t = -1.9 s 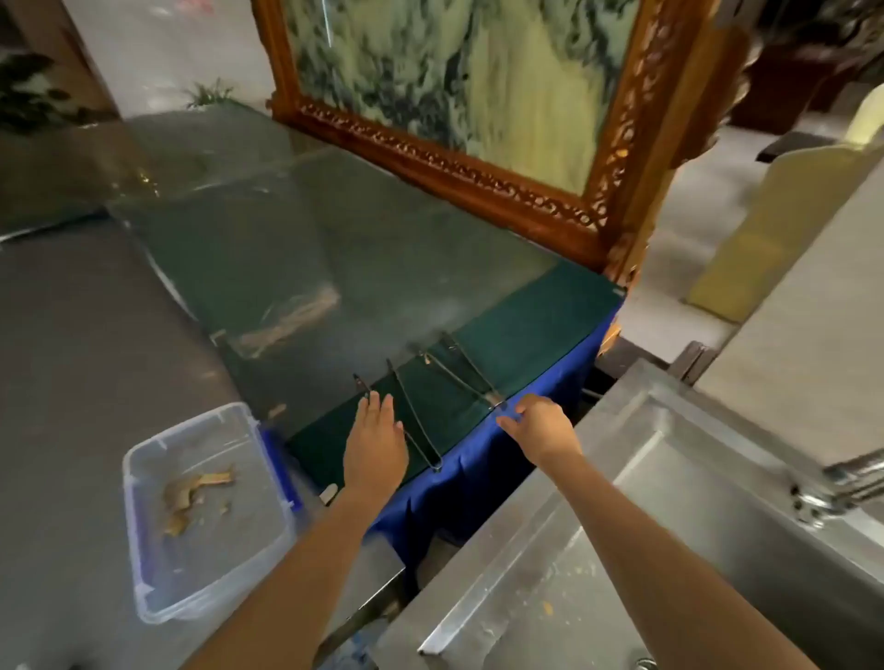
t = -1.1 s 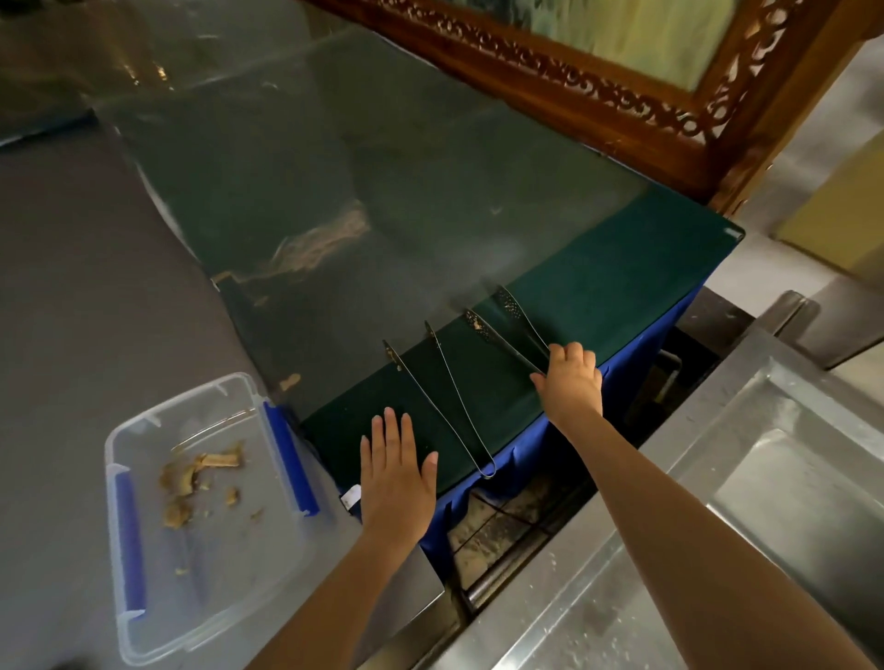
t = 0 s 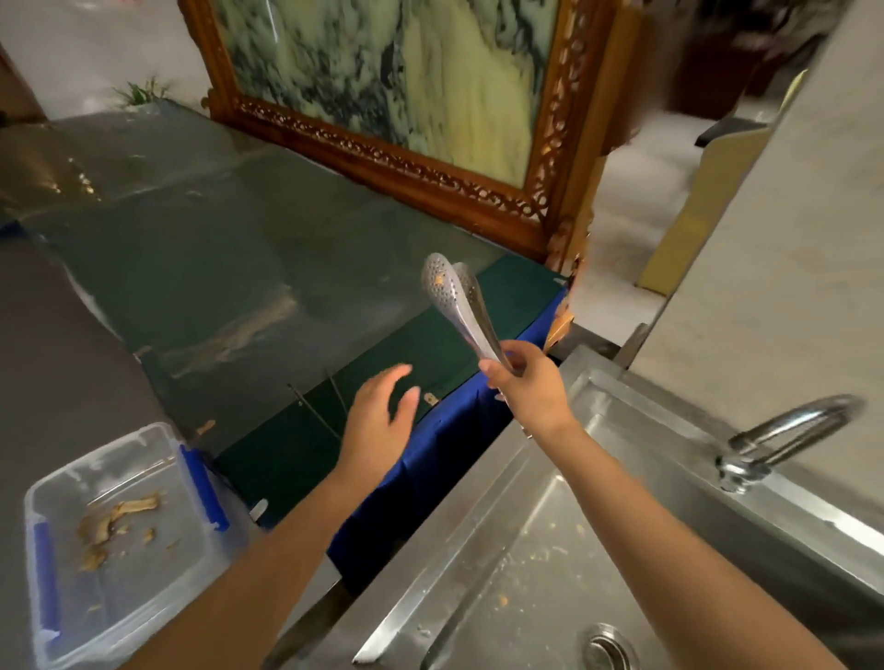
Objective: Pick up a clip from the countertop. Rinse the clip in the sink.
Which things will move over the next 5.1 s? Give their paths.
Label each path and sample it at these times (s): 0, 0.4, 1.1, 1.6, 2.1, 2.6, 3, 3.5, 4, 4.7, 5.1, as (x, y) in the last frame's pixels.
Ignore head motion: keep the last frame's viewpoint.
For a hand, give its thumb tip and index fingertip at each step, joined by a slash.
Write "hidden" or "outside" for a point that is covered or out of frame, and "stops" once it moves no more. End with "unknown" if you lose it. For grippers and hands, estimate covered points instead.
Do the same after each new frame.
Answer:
perforated steel tongs: (478, 336) (636, 346) (651, 467) (612, 515) (624, 534) (616, 531) (616, 530) (617, 529) (645, 534) (631, 522) (629, 521)
chrome faucet handle: (732, 472) (732, 472) (732, 472) (731, 470) (732, 466) (733, 466) (732, 466) (733, 467) (763, 473) stops
left hand: (413, 388)/(409, 365) (648, 353)/(660, 351) (694, 443)/(703, 444) (649, 489)/(649, 496) (664, 514)/(669, 514) (657, 511)/(661, 512) (658, 510)/(662, 510) (658, 509)/(662, 513) (696, 518)/(690, 491) (681, 515)/(684, 489) (682, 516)/(689, 487)
right hand: (482, 359)/(493, 349) (672, 400)/(680, 388) (769, 524)/(753, 523) (724, 501)/(726, 468) (738, 485)/(737, 457) (744, 483)/(734, 457) (740, 478)/(731, 466) (732, 478)/(727, 465) (711, 463)/(710, 453) (686, 460)/(703, 472) (676, 475)/(691, 459)

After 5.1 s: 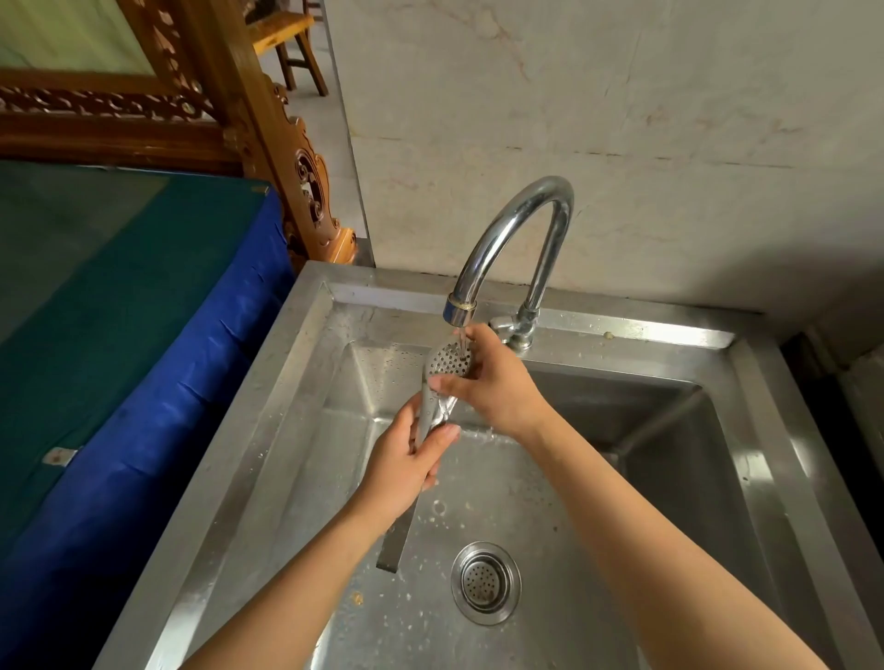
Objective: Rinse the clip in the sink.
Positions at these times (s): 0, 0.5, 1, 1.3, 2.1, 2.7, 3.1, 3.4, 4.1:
perforated steel tongs: (420, 453) (413, 447) (431, 445) (434, 442) (439, 436) (439, 430) (434, 414) (433, 412) (446, 396)
left hand: (454, 425)/(448, 386) (450, 429)/(438, 389) (463, 425)/(460, 396) (465, 422)/(464, 398) (435, 425)/(444, 411) (459, 446)/(455, 453) (456, 425)/(445, 421) (456, 429)/(442, 418) (440, 422)/(466, 437)
right hand: (429, 379)/(444, 347) (485, 343)/(468, 357) (429, 381)/(458, 333) (439, 365)/(452, 348) (483, 358)/(478, 343) (496, 322)/(473, 374) (428, 373)/(453, 320) (478, 314)/(483, 363) (447, 332)/(452, 361)

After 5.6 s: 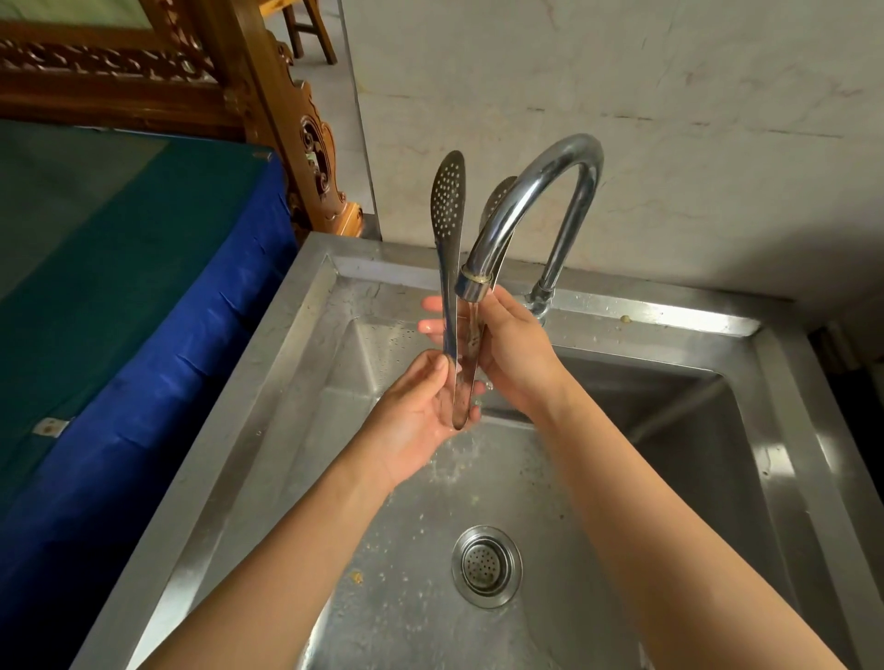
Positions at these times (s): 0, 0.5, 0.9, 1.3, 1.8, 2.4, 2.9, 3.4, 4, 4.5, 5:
perforated steel tongs: (464, 297) (441, 349) (442, 391) (427, 413) (432, 421) (439, 423) (435, 425) (424, 426) (460, 393) (483, 357) (501, 384)
left hand: (450, 359)/(452, 375) (430, 391)/(452, 416) (406, 430)/(457, 454) (377, 448)/(431, 477) (385, 453)/(442, 491) (396, 449)/(450, 486) (401, 449)/(436, 477) (438, 375)/(454, 413) (468, 328)/(485, 365) (438, 264)/(497, 307) (478, 269)/(510, 300)
right hand: (477, 283)/(447, 285) (436, 359)/(445, 326) (482, 310)/(479, 350) (442, 374)/(432, 348) (458, 373)/(437, 352) (512, 331)/(449, 336) (461, 348)/(468, 330) (436, 355)/(449, 337) (488, 332)/(490, 285) (488, 415)/(507, 451) (493, 409)/(504, 435)

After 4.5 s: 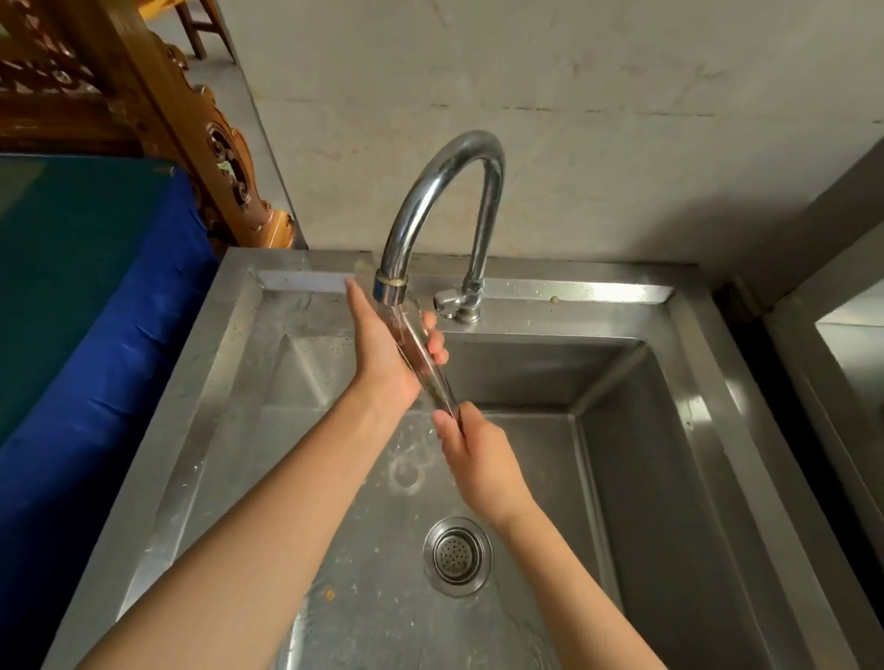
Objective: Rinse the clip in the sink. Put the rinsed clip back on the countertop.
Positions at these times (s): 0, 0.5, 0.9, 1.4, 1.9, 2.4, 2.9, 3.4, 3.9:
perforated steel tongs: (417, 356) (437, 381) (442, 395) (472, 484) (476, 503) stops
left hand: (360, 269)/(425, 305) (402, 269)/(437, 297) (404, 296)/(405, 334) (356, 344)/(349, 307) (362, 354)/(348, 309) (349, 377)/(331, 331) (60, 446)/(37, 388) outside outside
right hand: (430, 412)/(452, 444) (433, 406)/(446, 430) (448, 425)/(466, 448) (477, 506)/(490, 501) (475, 521)/(494, 511) (456, 493)/(468, 474) (143, 471)/(166, 402) outside outside

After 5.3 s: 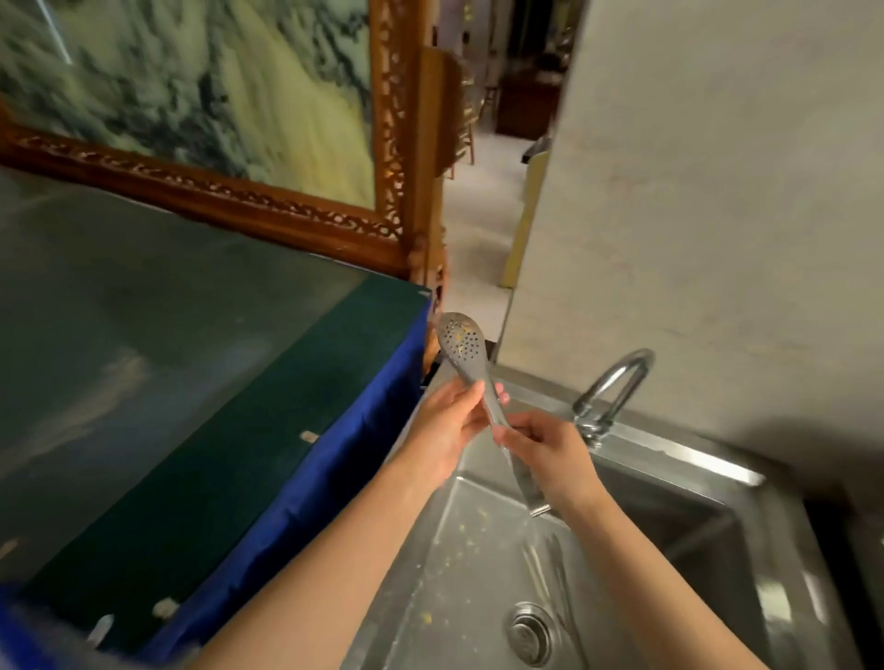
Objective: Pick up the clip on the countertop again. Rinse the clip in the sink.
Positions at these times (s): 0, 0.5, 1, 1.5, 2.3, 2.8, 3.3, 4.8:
perforated steel tongs: (492, 407) (526, 504) (540, 495) (535, 495) (526, 489) (528, 493) (528, 494) (523, 500)
left hand: (482, 384)/(495, 377) (534, 472)/(545, 475) (550, 469)/(560, 473) (545, 473)/(554, 479) (537, 470)/(542, 477) (554, 480)/(553, 493) (540, 473)/(547, 478) (535, 482)/(549, 494)
right hand: (493, 426)/(496, 434) (581, 503)/(571, 515) (552, 460)/(575, 429) (566, 432)/(561, 449) (538, 443)/(547, 451) (569, 439)/(554, 456) (546, 469)/(553, 427) (539, 442)/(540, 453)

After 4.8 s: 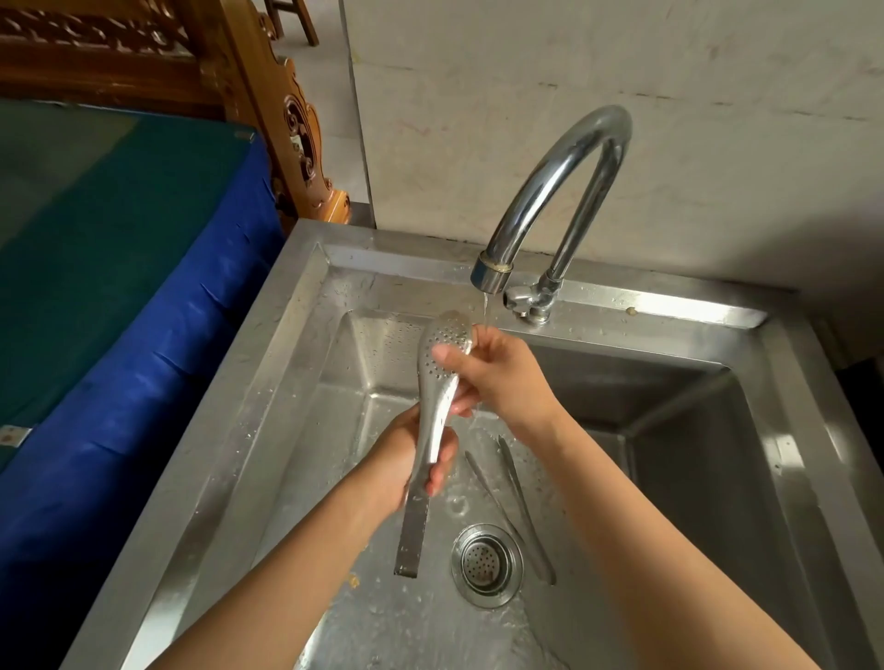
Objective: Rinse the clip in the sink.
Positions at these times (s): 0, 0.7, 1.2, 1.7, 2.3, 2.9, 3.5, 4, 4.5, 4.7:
perforated steel tongs: (431, 439) (476, 395) (463, 378) (465, 361) (458, 352) (516, 343) (512, 347) (501, 365) (469, 364) (450, 366)
left hand: (448, 405)/(472, 418) (482, 336)/(497, 340) (474, 363)/(490, 372) (463, 339)/(481, 343) (452, 358)/(450, 356) (515, 343)/(523, 330) (504, 327)/(511, 342) (502, 362)/(500, 373) (471, 383)/(447, 338) (461, 389)/(452, 366)
right hand: (437, 347)/(445, 363) (500, 276)/(477, 303) (464, 305)/(456, 289) (500, 263)/(473, 328) (481, 312)/(460, 321) (540, 320)/(522, 325) (558, 325)/(547, 327) (551, 323)/(536, 334) (527, 315)/(488, 334) (495, 311)/(462, 327)

